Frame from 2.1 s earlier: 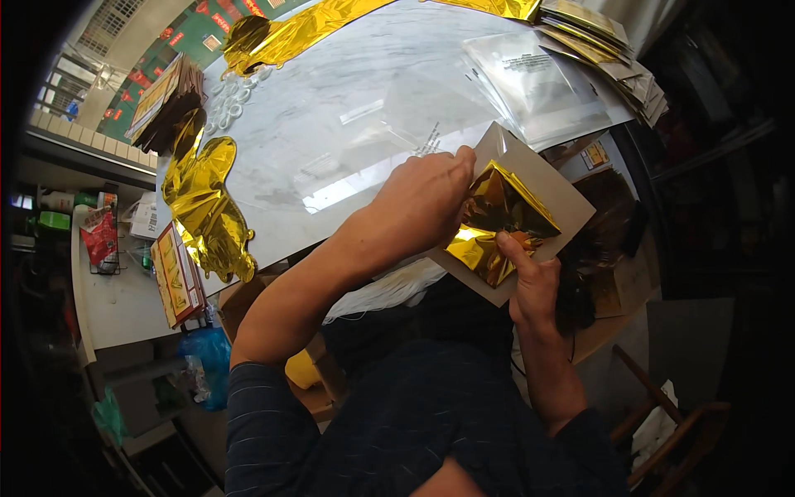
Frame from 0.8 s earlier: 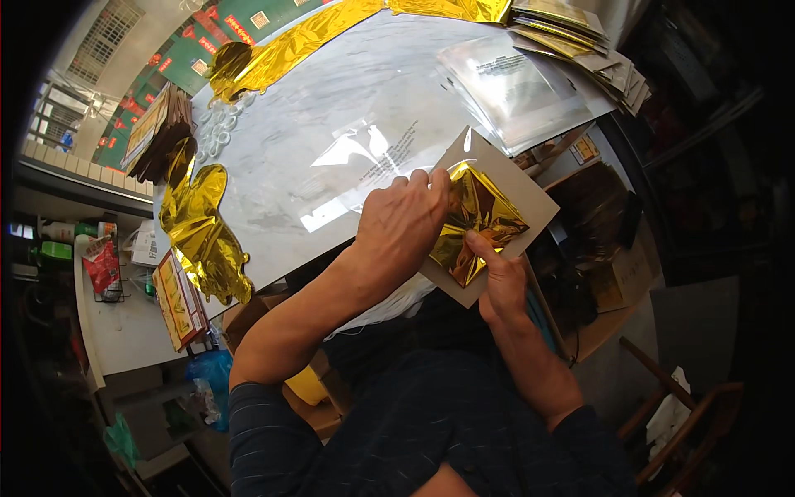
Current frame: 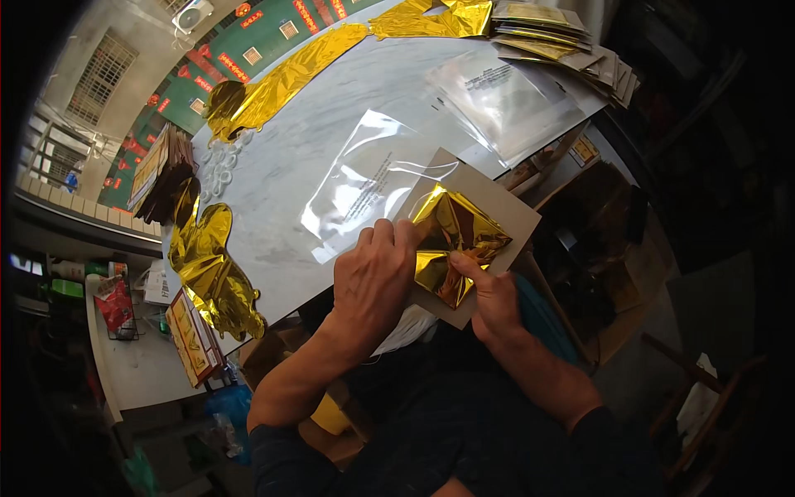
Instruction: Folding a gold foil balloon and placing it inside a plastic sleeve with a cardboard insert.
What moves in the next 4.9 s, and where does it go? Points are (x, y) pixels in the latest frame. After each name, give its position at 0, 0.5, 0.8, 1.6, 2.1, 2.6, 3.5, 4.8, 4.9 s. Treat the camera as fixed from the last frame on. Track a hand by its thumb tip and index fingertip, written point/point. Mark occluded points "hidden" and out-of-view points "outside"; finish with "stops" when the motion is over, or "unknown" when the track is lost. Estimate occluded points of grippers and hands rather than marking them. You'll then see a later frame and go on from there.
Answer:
folded gold foil balloon: (452, 244) (447, 243) (440, 243) (435, 242) (426, 246) (419, 243) (404, 253) (390, 255) (390, 260)
brown cardboard insert: (455, 236) (449, 237) (442, 240) (443, 243) (430, 245) (423, 243) (408, 250) (394, 254) (395, 258)
clear plastic sleeve with warning text: (375, 189) (372, 194) (368, 195) (376, 188) (369, 197) (378, 198) (363, 222) (360, 236) (372, 233)
left hand: (400, 254)/(404, 238) (394, 257)/(392, 234) (396, 249)/(398, 218) (394, 260)/(402, 214) (401, 243)/(405, 211) (412, 271)/(431, 225) (424, 241)/(416, 211) (395, 320)/(393, 302) (426, 358)/(421, 342)
right hand: (456, 256)/(461, 238) (449, 253)/(454, 242) (445, 257)/(446, 240) (451, 272)/(448, 286) (435, 278)/(431, 288) (433, 279)/(428, 292) (430, 291)/(426, 300) (436, 295)/(425, 285) (436, 285)/(429, 276)

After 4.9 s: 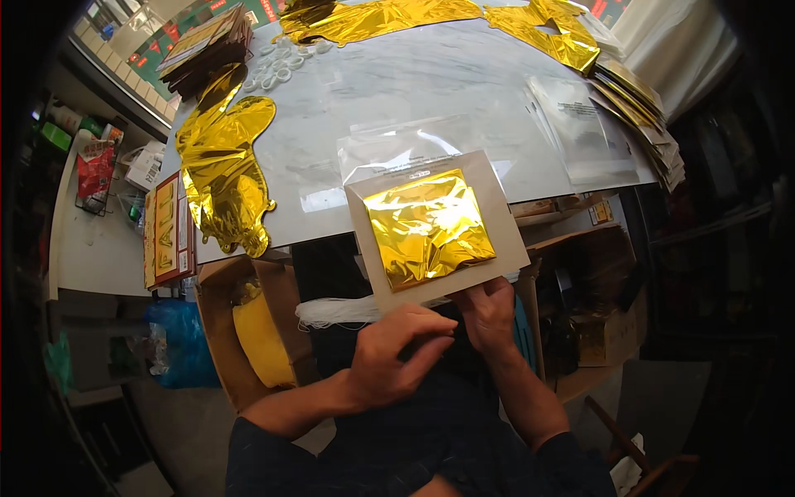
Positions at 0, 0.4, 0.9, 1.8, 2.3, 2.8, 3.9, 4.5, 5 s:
folded gold foil balloon: (427, 229) (429, 228) (423, 224) (427, 228) (421, 233) (391, 245) (400, 231) (409, 227) (429, 225)
brown cardboard insert: (434, 229) (434, 226) (431, 223) (431, 227) (429, 233) (397, 241) (406, 225) (414, 223) (430, 224)
clear plastic sleeve with warning text: (421, 195) (423, 193) (424, 187) (420, 194) (418, 207) (389, 217) (405, 224) (414, 222) (430, 224)
left hand: (443, 341)/(448, 322) (432, 287)/(450, 278) (410, 270)/(427, 263) (419, 277)/(432, 268) (415, 282)/(424, 272) (420, 284)/(434, 274) (404, 307)/(403, 306) (370, 299)/(359, 295) (386, 301)/(396, 296)
right hand: (465, 271)/(458, 260) (465, 262)/(459, 253) (482, 256)/(478, 245) (455, 261)/(453, 248) (453, 282)/(460, 257) (455, 278)/(454, 268) (461, 282)/(449, 288) (464, 284)/(449, 289) (447, 290)/(434, 287)

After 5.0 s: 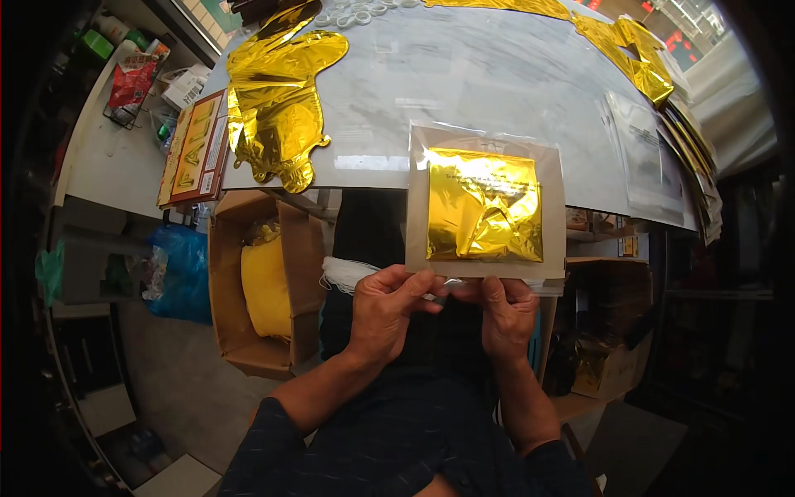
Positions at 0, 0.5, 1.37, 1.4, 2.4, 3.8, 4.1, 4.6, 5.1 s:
folded gold foil balloon: (484, 206) (473, 214) (481, 204) (482, 204) (473, 199) (471, 204) stops
left hand: (422, 275)/(432, 272) (421, 144)/(409, 134) (487, 121)/(479, 129) (488, 119)/(479, 128) (480, 112)/(480, 117) (463, 120)/(473, 129) (486, 116)/(469, 130) (475, 118)/(476, 124) (449, 136)/(460, 138)
right hand: (487, 278)/(472, 272) (490, 280)/(479, 277) (500, 273)/(490, 270) (500, 273)/(491, 269) (500, 265)/(493, 268) (494, 268)/(486, 270) stops

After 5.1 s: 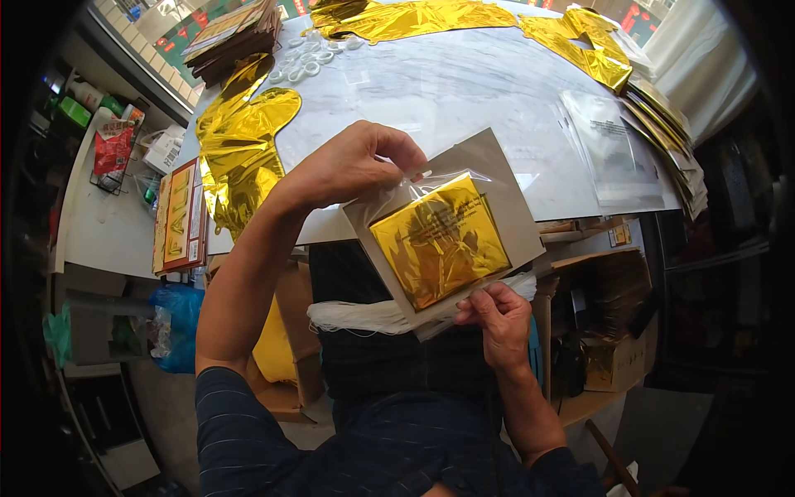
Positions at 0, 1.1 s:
folded gold foil balloon: (440, 240) (413, 204)
brown cardboard insert: (443, 230) (422, 198)
clear plastic sleeve with warning text: (443, 232) (425, 202)
left hand: (404, 176)/(417, 175) (385, 129)/(388, 123)

